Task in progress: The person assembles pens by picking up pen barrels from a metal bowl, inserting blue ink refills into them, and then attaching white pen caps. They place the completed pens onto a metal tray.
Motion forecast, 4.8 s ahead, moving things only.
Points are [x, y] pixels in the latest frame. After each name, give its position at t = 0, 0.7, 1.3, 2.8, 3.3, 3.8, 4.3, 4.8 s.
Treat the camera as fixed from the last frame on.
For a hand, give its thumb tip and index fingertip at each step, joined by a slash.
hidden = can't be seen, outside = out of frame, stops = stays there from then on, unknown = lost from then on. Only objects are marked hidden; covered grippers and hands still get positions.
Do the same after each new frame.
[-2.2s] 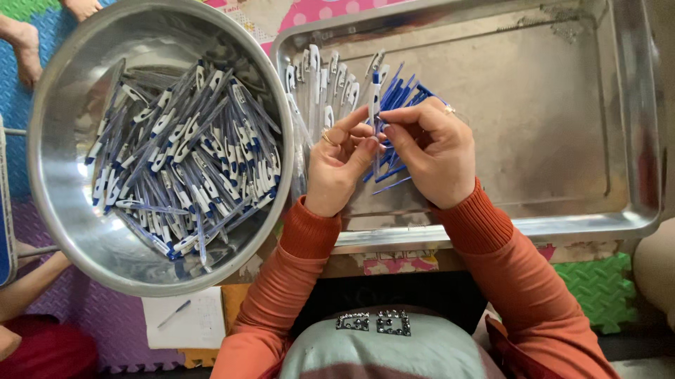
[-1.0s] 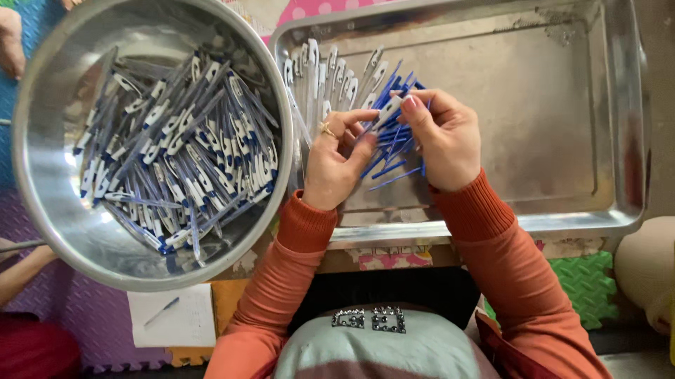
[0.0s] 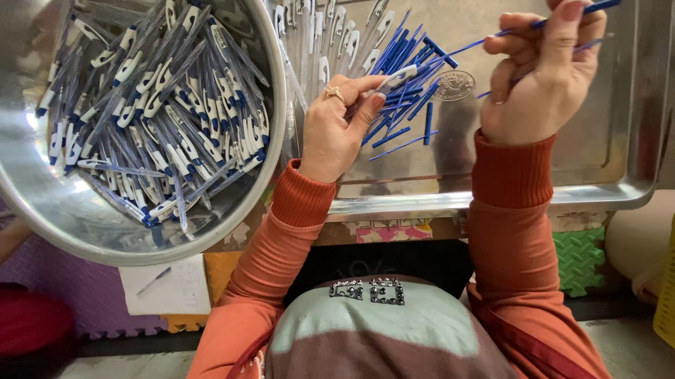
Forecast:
clear pen barrel with white clip: [380, 91] [375, 94] [342, 83] [320, 103] stops
blue ink refill with thick blue end: [527, 28] [476, 47] [437, 52] [387, 88] stops
thin blue ink refill: [540, 68] [498, 79] [472, 68] [471, 111] [438, 174] [423, 185] [409, 195] [437, 180]
left hand: [380, 97]/[383, 81] [392, 110]/[393, 102] [362, 84]/[365, 83] [404, 201]/[395, 184] [409, 185]/[397, 180] [381, 193]/[376, 193] [378, 189]/[374, 192] [383, 190]/[381, 178]
right hand: [576, 12]/[550, 18] [499, 21]/[474, 27] [439, 54]/[426, 48] [458, 116]/[466, 106] [430, 176]/[427, 168] [413, 189]/[409, 177] [418, 184]/[412, 176] [437, 177]/[438, 163]

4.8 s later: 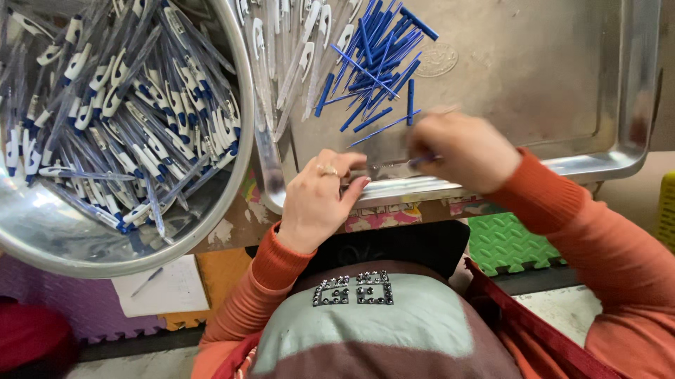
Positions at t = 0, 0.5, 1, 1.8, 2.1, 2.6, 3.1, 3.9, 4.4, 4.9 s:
clear pen barrel with white clip: hidden hidden hidden hidden hidden hidden hidden [70, 85] [341, 71] [371, 106]
thin blue ink refill: [422, 161] [460, 98] [479, 56] outside hidden hidden hidden hidden hidden hidden
left hand: [365, 177]/[363, 164] [393, 157]/[384, 152] [419, 83]/[417, 84] outside [425, 11]/outside [406, 130]/[407, 112] [153, 130]/[147, 107] [110, 90]/[121, 76] [334, 96]/[339, 50] [365, 122]/[366, 96]
right hand: [422, 158]/[422, 144] [456, 94]/[451, 85] unknown

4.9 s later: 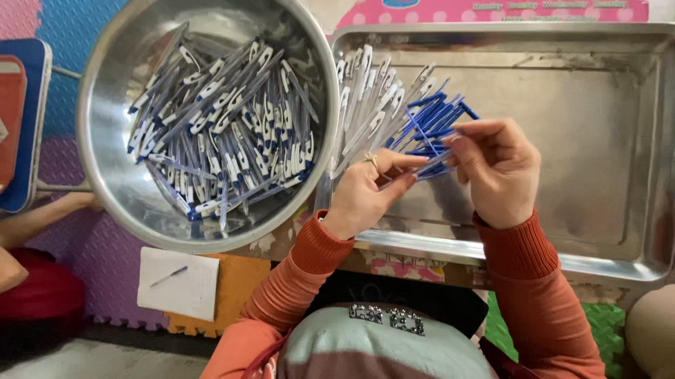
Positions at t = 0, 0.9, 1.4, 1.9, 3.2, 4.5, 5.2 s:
clear pen barrel with white clip: [424, 168] [229, 145] [419, 158] [418, 160] [426, 172] [407, 180] [407, 175]
blue ink refill with thick blue end: hidden hidden [435, 129] [438, 134] hidden [476, 143] [492, 138]
thin blue ink refill: hidden hidden hidden hidden [485, 155] [508, 143] [524, 141]
left hand: [417, 179]/[422, 160] [218, 176]/[231, 146] [409, 167]/[418, 140] [405, 171]/[416, 144] [416, 180]/[433, 160] [398, 184]/[412, 168] [417, 183]/[407, 184]
right hand: [458, 137]/[462, 129] [445, 148]/[442, 139] [432, 158]/[430, 148] [425, 166]/[422, 159] [441, 150]/[440, 143] [472, 133]/[462, 139] [488, 123]/[478, 123]

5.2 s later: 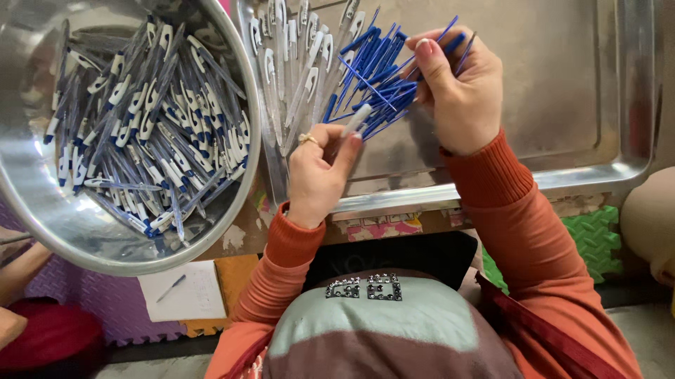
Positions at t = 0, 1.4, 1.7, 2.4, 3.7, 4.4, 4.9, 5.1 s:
clear pen barrel with white clip: hidden hidden hidden hidden [337, 106] [346, 115] stops
blue ink refill with thick blue end: hidden hidden hidden hidden [340, 63] [355, 71] [352, 79] [353, 79]
thin blue ink refill: [462, 58] hidden hidden [434, 56] [360, 92] hidden hidden hidden
left hand: [358, 137]/[352, 140] [340, 214]/[348, 188] [180, 151]/[175, 128] [189, 110]/[204, 85] [339, 103]/[331, 77] [345, 121]/[336, 90] [351, 128]/[335, 96] [352, 128]/[334, 97]
right hand: [418, 46]/[408, 49] outside outside [394, 63]/[389, 57] [371, 98]/[363, 88] [364, 109]/[357, 101] [363, 112]/[357, 107] [364, 112]/[356, 108]

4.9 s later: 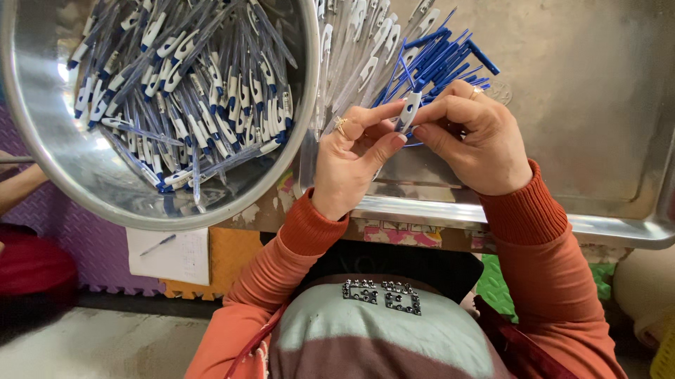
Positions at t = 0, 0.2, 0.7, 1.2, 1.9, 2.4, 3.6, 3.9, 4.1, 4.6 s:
clear pen barrel with white clip: [399, 128] [399, 128] [402, 125] [400, 127] [411, 134] [399, 129] [381, 108] [391, 111] [371, 101] [389, 116]
blue ink refill with thick blue end: [418, 88] [418, 89] [403, 77] [405, 80] [442, 105] [438, 103] [470, 87] [515, 71] [512, 72] hidden
thin blue ink refill: hidden hidden hidden hidden [489, 102] [480, 109] [537, 86] [579, 76] [534, 73] hidden
left hand: [404, 138]/[396, 102] [404, 139]/[395, 103] [412, 132]/[393, 98] [410, 138]/[393, 103] [406, 142]/[415, 114] [395, 134]/[404, 112] [394, 120]/[386, 91] [409, 115]/[395, 120] [388, 102]/[378, 111] [403, 119]/[397, 120]
right hand: [418, 125]/[413, 118] [418, 124]/[411, 118] [420, 119]/[416, 114] [418, 121]/[413, 114] [452, 93]/[445, 100] [437, 102]/[421, 98] [487, 73]/[496, 87] [538, 43]/[531, 38] [488, 69]/[483, 50] [410, 122]/[415, 112]

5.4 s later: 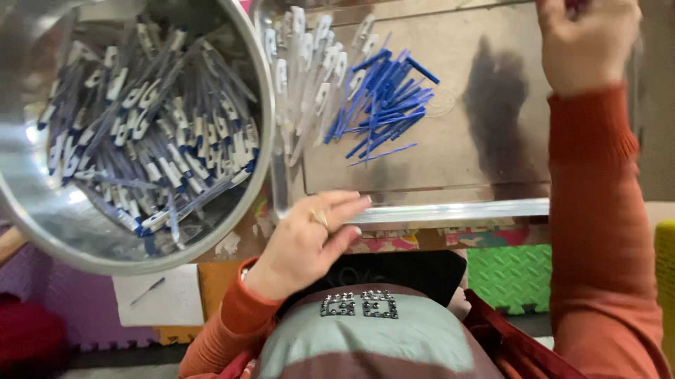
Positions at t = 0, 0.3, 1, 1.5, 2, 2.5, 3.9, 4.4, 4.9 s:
clear pen barrel with white clip: hidden hidden [198, 110] [348, 142] [351, 147] [353, 155] [353, 151] [342, 145] [351, 152]
blue ink refill with thick blue end: hidden hidden [208, 109] [284, 107] [353, 106] [359, 110] [353, 111] [361, 113] [458, 89]
thin blue ink refill: hidden hidden hidden hidden hidden hidden hidden [410, 121] [492, 106]
left hand: [356, 228]/[367, 202] [221, 174]/[223, 159] [204, 110]/[202, 106] [344, 154]/[349, 107] [356, 153]/[346, 117] [356, 165]/[344, 127] [362, 161]/[345, 127] [346, 151]/[342, 124] [348, 164]/[359, 149]
right hand: outside/[575, 24] [408, 95]/[394, 92] [386, 116]/[370, 114] [373, 138]/[369, 129] [369, 144]/[362, 136] [367, 153]/[361, 143] [366, 145]/[360, 141] [374, 129]/[367, 111] [508, 52]/[486, 62]

